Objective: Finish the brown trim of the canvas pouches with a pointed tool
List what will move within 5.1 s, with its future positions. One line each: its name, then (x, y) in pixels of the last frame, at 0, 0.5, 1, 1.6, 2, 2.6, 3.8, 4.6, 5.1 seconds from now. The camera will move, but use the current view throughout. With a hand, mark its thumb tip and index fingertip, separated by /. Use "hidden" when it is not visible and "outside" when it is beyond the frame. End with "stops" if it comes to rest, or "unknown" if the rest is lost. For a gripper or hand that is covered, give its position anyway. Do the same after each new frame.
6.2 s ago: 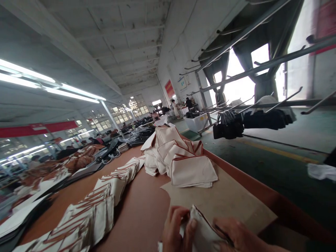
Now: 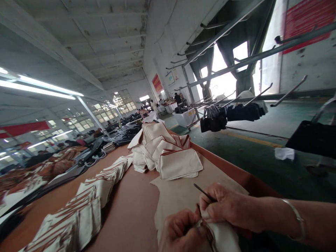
cream canvas pouch with brown trim: (218, 236) (218, 237) (216, 241) (211, 242) (215, 233) (222, 236) (214, 241) (200, 222) (205, 227)
thin dark pointed tool: (205, 194) (206, 195) hidden hidden hidden (218, 196) (189, 205) (206, 188) (206, 200)
right hand: (207, 224)/(208, 222) (213, 221)/(209, 220) (218, 228)/(219, 234) (227, 244)/(215, 233) (225, 235)/(211, 215) (221, 238)/(224, 233) outside/(177, 218) (208, 209)/(191, 198) (209, 224)/(208, 223)

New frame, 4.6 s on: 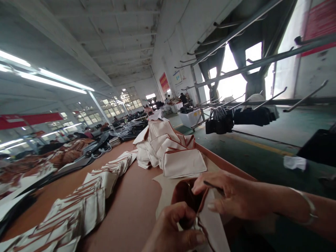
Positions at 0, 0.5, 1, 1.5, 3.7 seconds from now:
cream canvas pouch with brown trim: (206, 220) (211, 226) (213, 233) (216, 233) (218, 231)
thin dark pointed tool: (214, 187) (213, 200) (212, 200) (218, 198) (232, 193)
left hand: (206, 241)/(192, 234) (214, 235)/(206, 239) (208, 225)/(207, 236) (212, 239)/(210, 238) (223, 231)/(220, 243)
right hand: (215, 209)/(197, 196) (216, 223)/(214, 222) (223, 235)/(220, 223) (223, 227)/(220, 222) (229, 204)/(236, 212)

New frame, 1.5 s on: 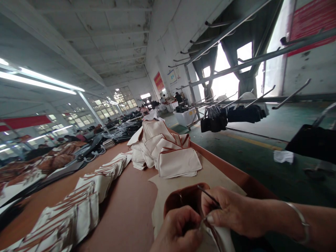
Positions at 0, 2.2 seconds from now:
thin dark pointed tool: (209, 196) (222, 191)
left hand: (203, 238)/(202, 237) (213, 229)/(211, 240)
right hand: (214, 225)/(211, 220) (219, 202)/(225, 209)

